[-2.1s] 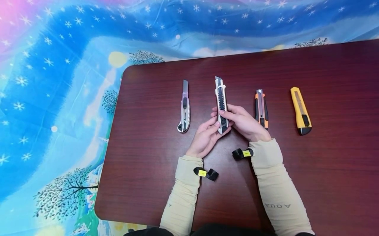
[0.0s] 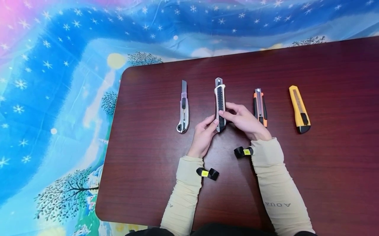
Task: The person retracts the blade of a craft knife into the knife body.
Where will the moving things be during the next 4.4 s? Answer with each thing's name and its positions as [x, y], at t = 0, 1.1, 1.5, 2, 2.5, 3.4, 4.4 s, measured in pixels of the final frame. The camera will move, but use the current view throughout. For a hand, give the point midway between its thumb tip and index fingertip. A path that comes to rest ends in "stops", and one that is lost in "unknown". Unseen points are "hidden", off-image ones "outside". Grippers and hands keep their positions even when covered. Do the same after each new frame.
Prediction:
right hand: [219, 110] [224, 111] [226, 113] [227, 113] [228, 113] [229, 112] [231, 106]

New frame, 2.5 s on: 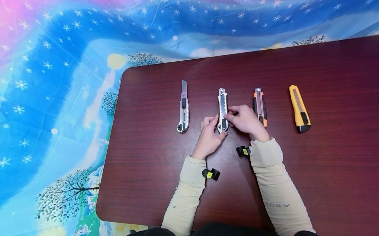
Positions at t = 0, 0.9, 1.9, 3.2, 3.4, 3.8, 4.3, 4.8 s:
chrome craft knife with rounded black end: [184, 111] [184, 111] [184, 111] [184, 111] [185, 111] [187, 106] [202, 111] [216, 115]
left hand: [224, 123] [224, 122] [221, 118] [184, 118] [184, 117] [189, 115] [208, 121] [222, 125]
right hand: [228, 113] [229, 112] [231, 106] [190, 116] [190, 115] [195, 112] [208, 104] [214, 101]

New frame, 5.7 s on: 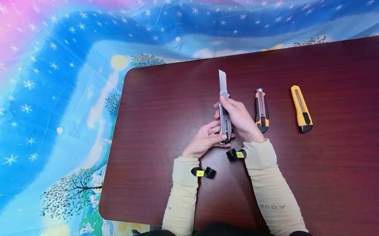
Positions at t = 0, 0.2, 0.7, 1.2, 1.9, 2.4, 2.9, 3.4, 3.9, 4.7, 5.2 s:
left hand: [230, 129] [229, 127] [227, 125] stops

